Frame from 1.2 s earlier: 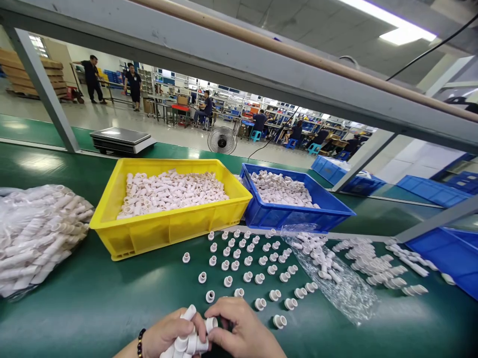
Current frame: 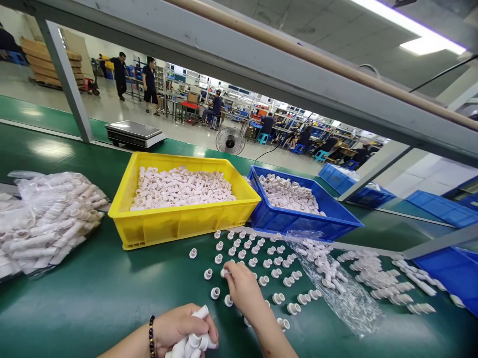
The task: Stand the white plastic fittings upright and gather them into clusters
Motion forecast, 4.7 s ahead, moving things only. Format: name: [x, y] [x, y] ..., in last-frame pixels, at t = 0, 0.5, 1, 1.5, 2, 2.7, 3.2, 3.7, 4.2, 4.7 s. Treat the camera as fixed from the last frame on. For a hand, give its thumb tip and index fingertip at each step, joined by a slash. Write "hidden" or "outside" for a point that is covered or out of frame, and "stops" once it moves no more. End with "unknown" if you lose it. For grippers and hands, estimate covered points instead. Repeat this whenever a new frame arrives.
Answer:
bunch of white plastic fittings: [192, 341] [191, 341] [195, 343] [195, 348] [188, 347] [181, 340] [184, 339] [186, 338] stops
white plastic fitting: hidden [200, 313] [202, 323] [261, 259] [207, 242] stops
left hand: [210, 325]/[214, 339] [208, 327]/[214, 342] [206, 346]/[215, 354] [211, 335]/[215, 350] [206, 331]/[213, 343] [206, 309]/[208, 330] unknown
right hand: [230, 273]/[224, 271] [225, 287]/[220, 281] [210, 327]/[202, 320] [269, 262]/[267, 258] [212, 240]/[208, 242] [194, 330]/[188, 316] [181, 347]/[183, 329] [182, 350]/[184, 335] [207, 315]/[205, 310] [203, 317]/[203, 311]

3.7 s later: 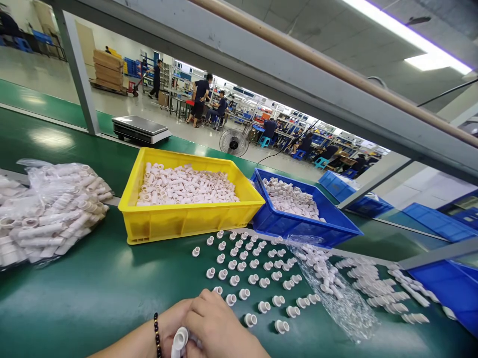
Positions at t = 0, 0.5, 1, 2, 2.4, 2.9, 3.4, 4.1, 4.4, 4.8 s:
bunch of white plastic fittings: [190, 335] [193, 335] [192, 336] [194, 324] [195, 332] [192, 340] [200, 342] [193, 338] [187, 340] [194, 341]
white plastic fitting: hidden [202, 306] [201, 309] [222, 260] [207, 254] stops
white plastic fitting: hidden hidden hidden [214, 296] [215, 307] [216, 311] [319, 306] [325, 326] stops
white plastic fitting: hidden hidden hidden hidden hidden hidden hidden hidden [210, 328] [260, 340]
right hand: [186, 346]/[189, 332] [213, 313]/[212, 308] [208, 315]/[209, 309] [230, 260]/[222, 255] [210, 251]/[209, 252] [213, 315]/[212, 307] [323, 311]/[320, 303] [279, 335]/[274, 330] outside/[193, 349] [259, 355]/[255, 331]

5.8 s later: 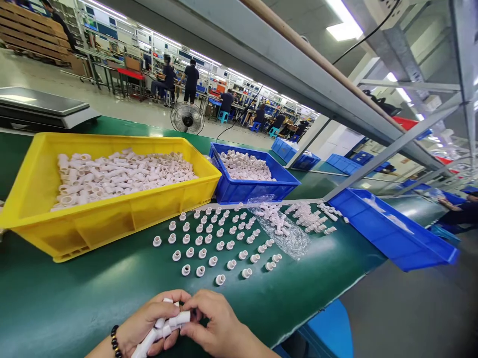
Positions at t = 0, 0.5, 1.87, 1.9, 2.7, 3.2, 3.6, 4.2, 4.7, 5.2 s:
bunch of white plastic fittings: [157, 331] [160, 324] [159, 327] [158, 329] [163, 326] [162, 331] [157, 333] [158, 330] [156, 344] [157, 335]
white plastic fitting: [181, 318] [257, 274] [262, 275] stops
white plastic fitting: hidden [179, 310] [193, 316] [193, 317] [246, 292] stops
white plastic fitting: hidden hidden hidden hidden [184, 320] [185, 321] [193, 320] [204, 304] stops
white plastic fitting: hidden hidden hidden hidden hidden hidden hidden hidden [179, 324] [230, 289]
left hand: [183, 306]/[191, 306] [180, 291]/[188, 299] [183, 311]/[187, 306] [184, 311]/[187, 306] [189, 314]/[186, 317] [191, 314]/[188, 314] [186, 311]/[189, 305] [188, 296]/[188, 304] [190, 300]/[186, 319] [185, 295]/[189, 306]
right hand: [180, 333]/[182, 312] [260, 275]/[258, 273] [198, 320]/[193, 315] [197, 321]/[192, 316] [248, 293]/[247, 294] [201, 328]/[205, 312] [196, 329]/[189, 316] [208, 312]/[205, 300] [181, 333]/[178, 331] [233, 296]/[227, 291]

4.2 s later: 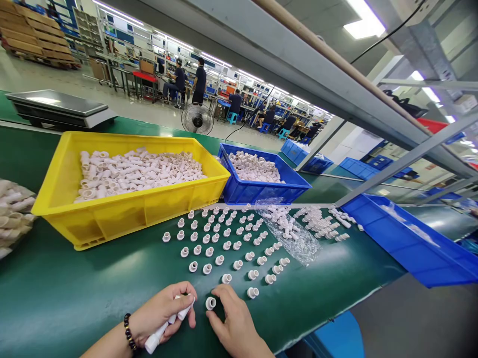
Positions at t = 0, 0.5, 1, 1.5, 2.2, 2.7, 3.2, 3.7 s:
bunch of white plastic fittings: [167, 322] [165, 336] [166, 327] [165, 319] [165, 318] hidden hidden hidden
white plastic fitting: hidden [186, 319] [237, 289] [238, 293] [238, 292] [238, 292] [238, 292] hidden
white plastic fitting: hidden hidden hidden [156, 333] [157, 337] [197, 276] [198, 289] [198, 287]
white plastic fitting: hidden hidden hidden [177, 303] [178, 296] [165, 265] [172, 267] [174, 267]
left hand: [196, 292]/[195, 300] [198, 296]/[193, 314] [193, 291]/[196, 302] [187, 288]/[191, 294] [184, 287]/[186, 286] [174, 264]/[172, 263] [171, 270]/[178, 251] [173, 274]/[179, 255]
right hand: [215, 311]/[212, 298] [188, 328]/[186, 326] [241, 296]/[234, 290] [239, 298]/[233, 291] [164, 334]/[159, 327] [202, 278]/[200, 276] [200, 293]/[198, 288] [203, 273]/[202, 272]

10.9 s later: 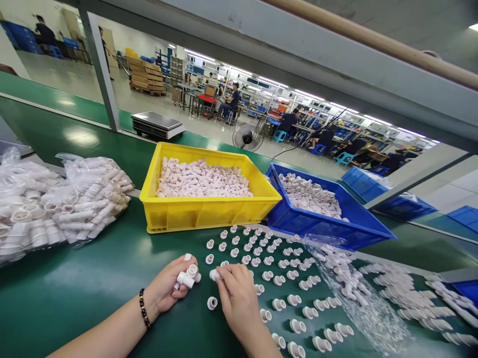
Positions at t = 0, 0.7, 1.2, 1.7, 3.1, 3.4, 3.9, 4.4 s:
bunch of white plastic fittings: [187, 275] [190, 282] [188, 272] [176, 260] [182, 292] [182, 262] hidden hidden
white plastic fitting: hidden hidden [201, 278] [206, 307] hidden [202, 300] hidden hidden
white plastic fitting: hidden hidden hidden hidden [202, 298] [221, 281] [203, 302] [204, 298]
white plastic fitting: hidden hidden hidden hidden hidden [188, 255] [183, 257] [190, 271]
left hand: [196, 261]/[193, 266] [202, 267]/[196, 274] [193, 260]/[195, 261] [184, 247]/[185, 250] [187, 278]/[194, 284] [187, 253]/[191, 248] [192, 259]/[193, 258] [190, 271]/[194, 274]
right hand: [221, 280]/[214, 274] [202, 289]/[196, 276] [218, 286]/[214, 269] [216, 290]/[212, 291] [204, 304]/[200, 285] [222, 288]/[216, 279] [210, 304]/[204, 303] [209, 303]/[204, 303]

